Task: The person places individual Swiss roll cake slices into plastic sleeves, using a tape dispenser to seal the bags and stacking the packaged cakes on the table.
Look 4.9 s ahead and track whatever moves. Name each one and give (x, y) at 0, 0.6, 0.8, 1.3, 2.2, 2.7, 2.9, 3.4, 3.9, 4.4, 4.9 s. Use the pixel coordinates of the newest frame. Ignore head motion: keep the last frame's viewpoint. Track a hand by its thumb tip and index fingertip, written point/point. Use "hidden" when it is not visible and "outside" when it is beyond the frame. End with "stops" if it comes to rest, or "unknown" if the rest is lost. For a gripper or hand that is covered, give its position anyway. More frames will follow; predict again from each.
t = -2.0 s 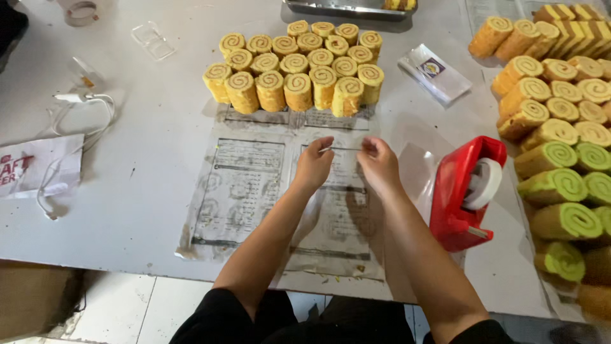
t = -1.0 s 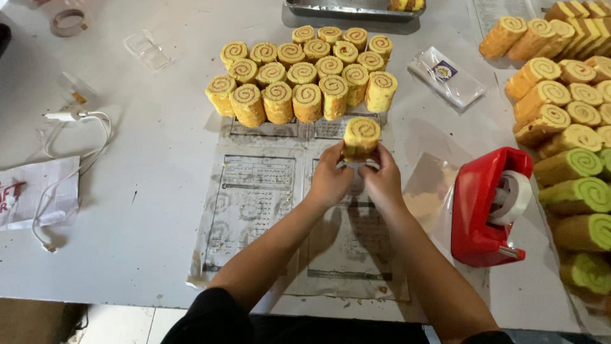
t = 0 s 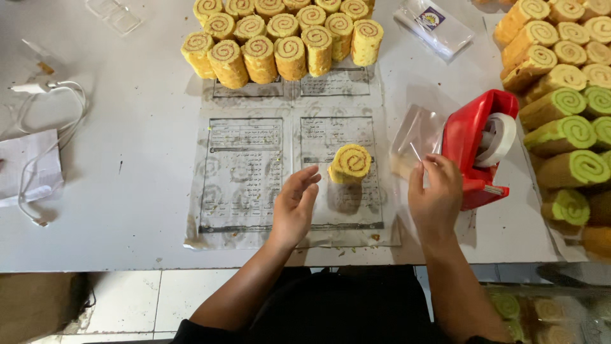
yellow Swiss roll slice: (353, 160) (353, 160) (355, 161) (338, 207) (343, 218) (343, 212) (346, 215) (345, 215) (346, 209) (343, 209) (341, 204)
clear plastic sleeve: (418, 143) (299, 195) (295, 211) (317, 231) (326, 240) (338, 224) (340, 225) (335, 227) (342, 220) stops
left hand: (312, 187)/(313, 168) (293, 194)/(294, 170) (295, 204)/(287, 179) (312, 224)/(317, 182) (333, 221)/(335, 195) (330, 215)/(334, 190) (333, 217)/(337, 192) (323, 213)/(335, 190) (333, 209)/(330, 185) (338, 213)/(331, 184) (332, 210)/(329, 180)
right hand: (419, 164)/(420, 164) (351, 183)/(365, 144) (350, 181)/(367, 147) (325, 226)/(352, 186) (359, 209)/(372, 174) (369, 195)/(366, 186) (357, 202)/(355, 176) (367, 204)/(348, 201) (363, 230)/(379, 201) (348, 231)/(370, 203) (364, 234)/(366, 232)

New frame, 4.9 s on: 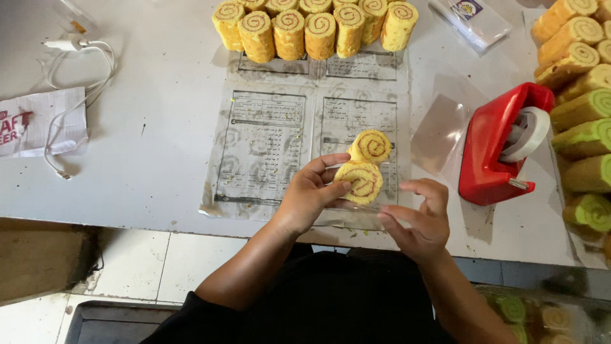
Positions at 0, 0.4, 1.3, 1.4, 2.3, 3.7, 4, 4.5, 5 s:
yellow Swiss roll slice: (359, 182) (359, 182) (384, 176) (385, 175) (476, 188) (435, 208) (413, 208) (404, 220) (320, 197)
clear plastic sleeve: (363, 186) (362, 186) (379, 180) (379, 180) (433, 196) (411, 212) (400, 211) (394, 220) (316, 198)
left hand: (349, 188)/(349, 158) (352, 187)/(350, 160) (359, 173)/(355, 175) (359, 172)/(354, 175) (418, 186)/(405, 165) (406, 208)/(405, 173) (398, 209)/(397, 173) (384, 218)/(395, 173) (315, 189)/(322, 178)
right hand: (380, 213)/(383, 211) (376, 201)/(383, 207) (386, 182)/(405, 159) (386, 180)/(400, 158) (536, 168)/(525, 182) (423, 232)/(429, 230) (408, 210)/(427, 213) (404, 214)/(407, 213) (414, 167)/(424, 161)

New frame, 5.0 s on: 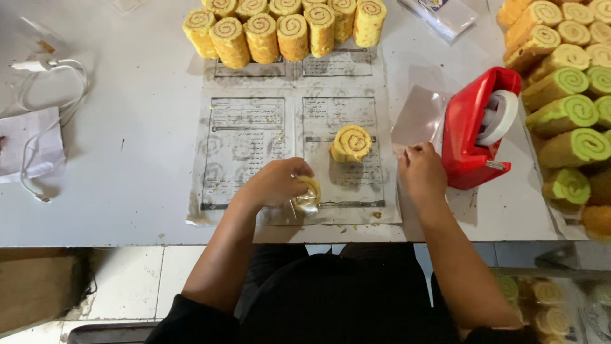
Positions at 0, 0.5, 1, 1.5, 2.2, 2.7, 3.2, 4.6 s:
yellow Swiss roll slice: (354, 141) (354, 141) (354, 141) (354, 141) (361, 139) (337, 169) (336, 171) (348, 182)
clear plastic sleeve: (420, 119) (418, 122) (347, 168) (331, 175) (296, 172) (322, 180) (329, 176) (347, 185)
left hand: (303, 187)/(309, 176) (306, 168)/(309, 147) (342, 154)/(350, 150) (325, 166)/(334, 156) (304, 172)/(312, 145) (316, 163)/(336, 154) (339, 172)/(340, 168) (347, 182)/(351, 166)
right hand: (399, 157)/(409, 151) (411, 147)/(413, 147) (361, 185)/(361, 175) (347, 172)/(347, 167) (355, 156)/(387, 119) (331, 188)/(363, 140) (331, 187)/(361, 142) (359, 221)/(355, 221)

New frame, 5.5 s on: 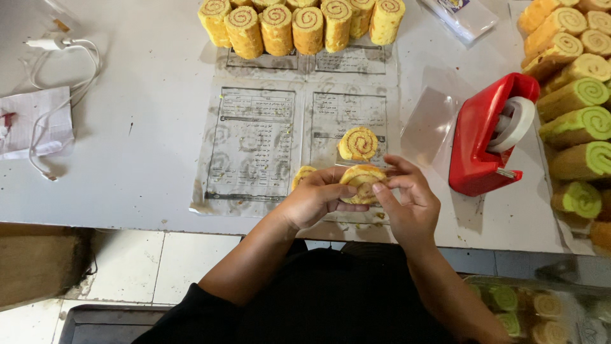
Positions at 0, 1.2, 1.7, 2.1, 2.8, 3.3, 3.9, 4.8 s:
yellow Swiss roll slice: (363, 183) (428, 191) (433, 187) (417, 199) (394, 208) (316, 177) (309, 179) (296, 174)
clear plastic sleeve: (363, 182) (433, 193) (437, 189) (419, 199) (395, 206) (316, 178) (309, 180) (296, 175)
left hand: (357, 192)/(366, 177) (418, 189)/(415, 176) (422, 186)/(419, 175) (410, 199)/(410, 185) (390, 206)/(401, 191) (307, 176)/(299, 155) (310, 178)/(311, 160) (299, 179)/(291, 171)
right hand: (373, 185)/(385, 188) (499, 166)/(499, 169) (491, 196)/(490, 203) (428, 215)/(437, 218) (407, 205)/(420, 200) (337, 178)/(349, 163) (327, 195)/(337, 180) (309, 189)/(319, 176)

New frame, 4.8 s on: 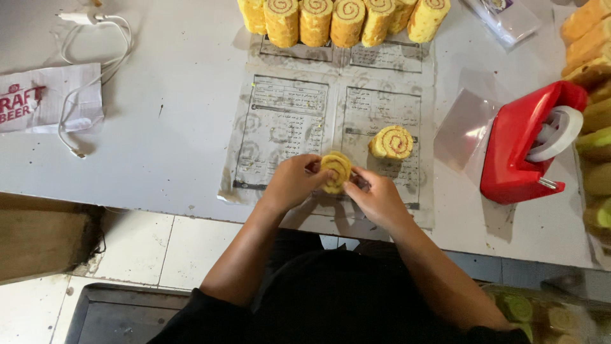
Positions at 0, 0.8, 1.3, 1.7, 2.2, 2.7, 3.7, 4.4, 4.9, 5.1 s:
yellow Swiss roll slice: (334, 170) (331, 152) stops
yellow Swiss roll slice: (395, 141) (395, 141) (395, 141) (393, 143) (392, 159) (387, 175) (389, 182) stops
clear plastic sleeve: (334, 171) (331, 152) stops
clear plastic sleeve: (464, 130) (465, 128) (391, 167) (333, 160) (335, 159) (338, 157) (384, 184) (384, 184) (402, 181) (402, 182)
left hand: (333, 175)/(324, 166) (377, 155)/(379, 144) (381, 158)/(390, 152) (334, 165)/(320, 128) (333, 163)/(331, 126) (334, 162)/(339, 129) (372, 175)/(382, 160) (354, 161)/(377, 161) (379, 176)/(381, 157) (384, 177)/(386, 167)
right hand: (344, 187)/(352, 174) (444, 158)/(449, 159) (388, 190)/(392, 184) (377, 158)/(402, 132) (390, 164)/(403, 144) (381, 182)/(396, 169) (406, 161)/(395, 157) (410, 192)/(402, 176) (389, 206)/(423, 180) (394, 198)/(421, 176)

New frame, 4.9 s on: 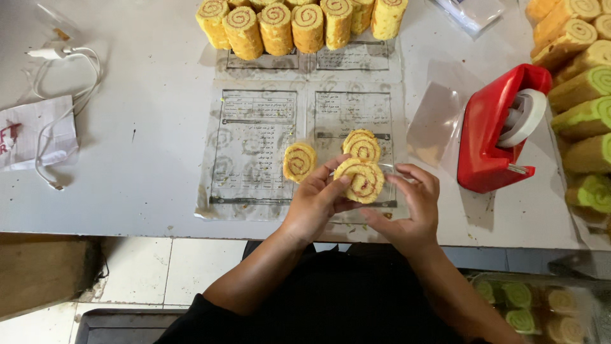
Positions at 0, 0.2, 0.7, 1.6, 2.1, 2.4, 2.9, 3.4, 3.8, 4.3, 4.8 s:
yellow Swiss roll slice: (359, 181) (360, 182) (353, 177) (368, 181) (380, 181) (382, 186) (412, 174) (428, 181) (425, 180) (413, 185) (403, 187)
clear plastic sleeve: (365, 182) (364, 183) (358, 180) (369, 181) (380, 181) (381, 184) (411, 175) (427, 178) (424, 178) (414, 182) (402, 185)
left hand: (347, 178)/(350, 158) (351, 179)/(356, 168) (344, 176)/(350, 165) (354, 181)/(361, 170) (359, 175)/(354, 177) (361, 176)/(356, 181) (419, 183)/(409, 176) (430, 179)/(425, 179) (424, 182)/(420, 181) (415, 187)/(408, 181) (403, 194)/(395, 186)
right hand: (357, 207)/(388, 178) (362, 198)/(385, 174) (385, 210)/(391, 203) (382, 181)/(396, 186) (391, 176)/(419, 158) (386, 187)/(403, 155) (422, 179)/(432, 168) (512, 161)/(515, 164) (504, 179)/(502, 187) (437, 204)/(443, 210) (419, 191)/(431, 198)

